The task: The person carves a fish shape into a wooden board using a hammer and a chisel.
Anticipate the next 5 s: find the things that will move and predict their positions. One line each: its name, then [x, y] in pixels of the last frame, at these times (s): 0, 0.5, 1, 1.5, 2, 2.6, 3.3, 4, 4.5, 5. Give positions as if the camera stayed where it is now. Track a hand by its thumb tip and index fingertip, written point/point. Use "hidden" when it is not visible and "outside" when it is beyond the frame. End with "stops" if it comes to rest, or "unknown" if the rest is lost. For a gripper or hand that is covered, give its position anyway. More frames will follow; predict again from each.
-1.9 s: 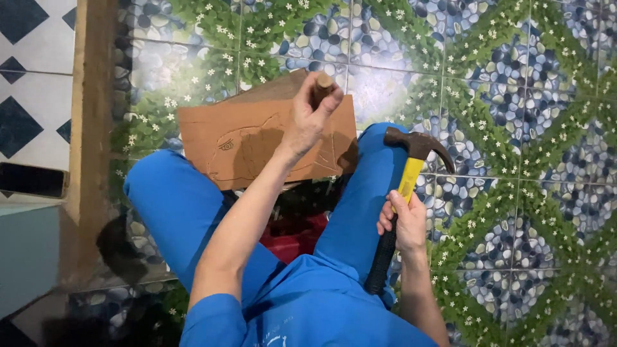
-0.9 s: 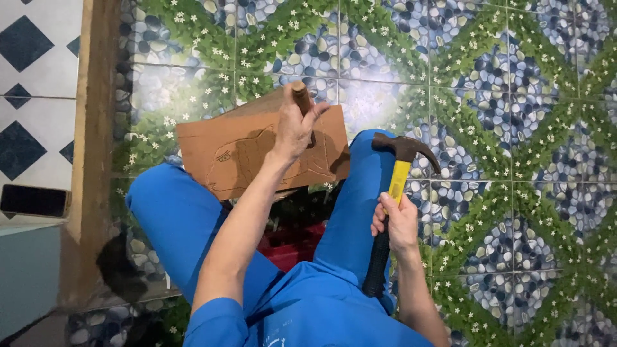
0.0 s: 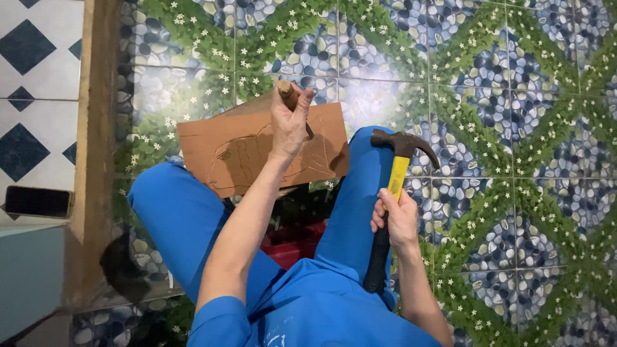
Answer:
claw hammer with yellow and black handle: [395, 184] [395, 183] [421, 157] [419, 109] [403, 110] [402, 144] [395, 154] [397, 157] [421, 152] [412, 146]
wooden-handled chisel: [297, 109] [299, 110] [320, 116] [325, 115] [328, 115] [282, 117] [302, 116] [329, 122] [329, 124] [322, 117]
left hand: [309, 87]/[303, 97] [316, 92]/[308, 100] [343, 105]/[330, 108] [347, 106]/[334, 108] [349, 105]/[336, 107] [280, 83]/[275, 93] [324, 99]/[313, 106] [348, 113]/[336, 118] [348, 115]/[336, 119] [343, 110]/[332, 110]
right hand: [384, 189]/[381, 196] [385, 187]/[381, 195] [404, 163]/[402, 179] [395, 121]/[399, 124] [378, 130]/[392, 133] [387, 147]/[392, 172] [382, 155]/[385, 173] [387, 163]/[389, 173] [391, 161]/[394, 153] [391, 160]/[395, 173]

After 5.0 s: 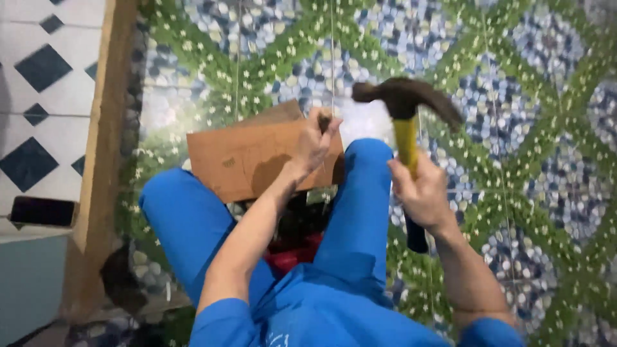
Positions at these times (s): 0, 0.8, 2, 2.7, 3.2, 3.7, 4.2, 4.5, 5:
claw hammer with yellow and black handle: [407, 152] [403, 191] [410, 193] [412, 192] [416, 191] [414, 185] [420, 191] [411, 192] [404, 193]
wooden-handled chisel: [323, 130] [280, 127] [354, 174] [356, 172] [355, 166] [354, 159] [350, 154] stops
left hand: [342, 123]/[332, 123] [289, 110]/[277, 109] [388, 189]/[379, 185] [388, 186]/[381, 180] [385, 177]/[377, 171] [380, 167]/[373, 158] [372, 156]/[367, 149] stops
right hand: [388, 166]/[392, 178] [392, 193]/[390, 201] [400, 197]/[400, 205] [402, 197]/[401, 206] [407, 195]/[406, 205] [405, 189]/[403, 198] [412, 197]/[405, 206] [402, 197]/[395, 205] [397, 198]/[391, 203]

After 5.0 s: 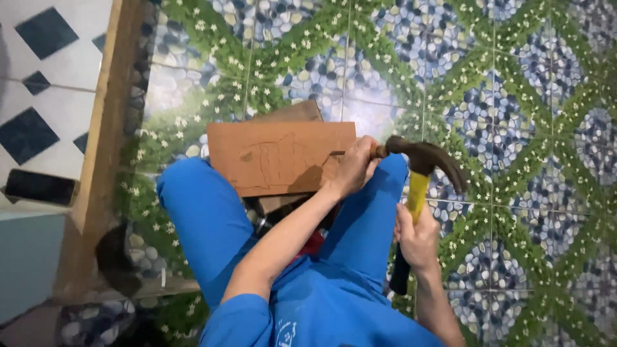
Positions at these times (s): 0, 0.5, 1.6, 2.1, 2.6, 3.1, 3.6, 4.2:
claw hammer with yellow and black handle: [415, 200] [425, 207] [421, 203] [421, 201] [422, 200] [441, 190] [423, 177] [425, 175]
wooden-handled chisel: [361, 152] [342, 161] [360, 164] [360, 161] [360, 159] [354, 145] [348, 140] [346, 137]
left hand: [380, 154]/[376, 153] [373, 171]/[367, 173] [381, 172]/[380, 172] [377, 166]/[377, 165] [377, 163]/[376, 162] [371, 149]/[372, 145] [369, 140]/[361, 141] [367, 139]/[357, 143]
right hand: [408, 204]/[401, 208] [411, 209]/[407, 221] [408, 207]/[404, 216] [408, 206]/[405, 216] [408, 205]/[406, 217] [425, 193]/[419, 204] [403, 180]/[402, 193] [399, 183]/[403, 197]

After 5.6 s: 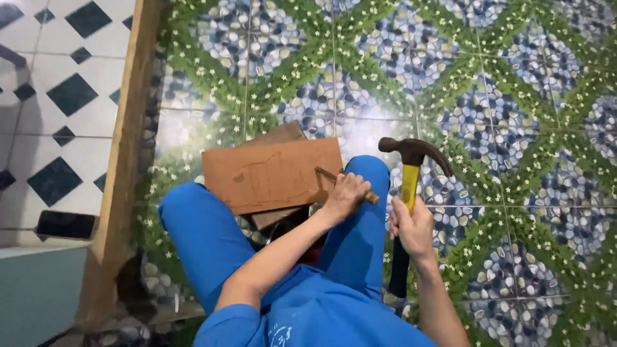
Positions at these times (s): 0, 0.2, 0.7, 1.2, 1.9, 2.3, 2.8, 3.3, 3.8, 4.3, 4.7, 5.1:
claw hammer with yellow and black handle: [408, 196] [412, 204] [399, 205] [399, 205] [371, 200] [376, 201] [383, 198] stops
wooden-handled chisel: [347, 185] [320, 171] [273, 158] [276, 156] [268, 163] [307, 146] [344, 188] [345, 183] [348, 181] stops
left hand: [364, 191]/[366, 192] [332, 180]/[344, 172] [309, 158]/[293, 149] [308, 156]/[298, 148] [310, 166]/[293, 157] [320, 151]/[320, 142] [371, 203]/[362, 200] [368, 191]/[361, 195] [379, 181]/[362, 189] [376, 178]/[363, 186] stops
right hand: [397, 197]/[395, 212] [399, 205]/[398, 223] [389, 206]/[388, 222] [389, 208]/[388, 220] [362, 201]/[363, 211] [367, 202]/[367, 209] [375, 200]/[373, 208] [375, 203]/[374, 210] stops

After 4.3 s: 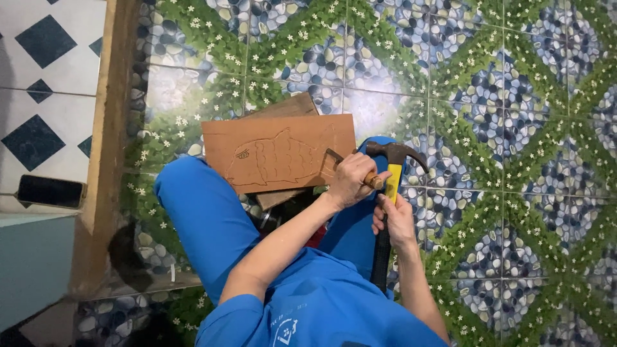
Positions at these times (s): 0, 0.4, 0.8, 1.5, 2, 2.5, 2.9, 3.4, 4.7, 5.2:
claw hammer with yellow and black handle: [390, 192] [391, 192] [392, 192] [393, 192] [411, 191] [427, 205] [417, 200] [426, 196] [395, 193] [394, 192]
wooden-handled chisel: [355, 168] [355, 166] [355, 165] [355, 164] [352, 157] [351, 150] [351, 153] [350, 158] [288, 115] [284, 118]
left hand: [387, 171]/[372, 178] [382, 171]/[372, 177] [383, 169]/[372, 175] [384, 166]/[371, 175] [386, 155]/[366, 164] [382, 146]/[364, 157] [382, 144]/[364, 158] [372, 159]/[362, 164] [303, 123]/[293, 109] [278, 96]/[282, 93]
right hand: [382, 195]/[382, 203] [381, 195]/[381, 203] [383, 195]/[381, 202] [383, 194]/[382, 201] [401, 195]/[398, 205] [407, 210]/[402, 217] [408, 203]/[399, 209] [408, 201]/[400, 224] [384, 195]/[382, 202] [384, 193]/[383, 200]

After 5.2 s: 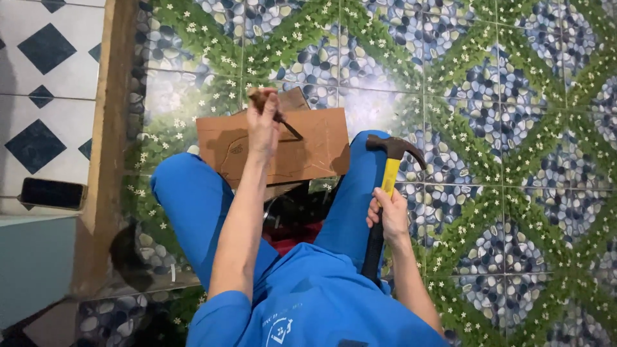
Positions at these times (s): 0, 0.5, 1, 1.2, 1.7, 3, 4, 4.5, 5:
claw hammer with yellow and black handle: [388, 186] [388, 187] [387, 186] [386, 187] [387, 187] [388, 186] [398, 165] [386, 162] [384, 184]
wooden-handled chisel: [276, 115] [263, 124] [264, 120] [276, 117] [286, 113] [306, 124] [327, 139] [328, 137] [276, 129]
left hand: [269, 93]/[273, 90] [236, 98]/[244, 107] [238, 96]/[253, 102] [265, 88]/[266, 91] [290, 91]/[293, 91] [328, 109]/[321, 121] [354, 125]/[339, 141] [350, 126]/[338, 141] [267, 95]/[267, 114]
right hand: [378, 187]/[376, 194] [378, 188]/[377, 196] [378, 189]/[377, 196] [378, 189]/[376, 196] [378, 190]/[376, 197] [378, 189]/[376, 196] [380, 172]/[387, 184] [372, 173]/[382, 184] [375, 185]/[373, 193]

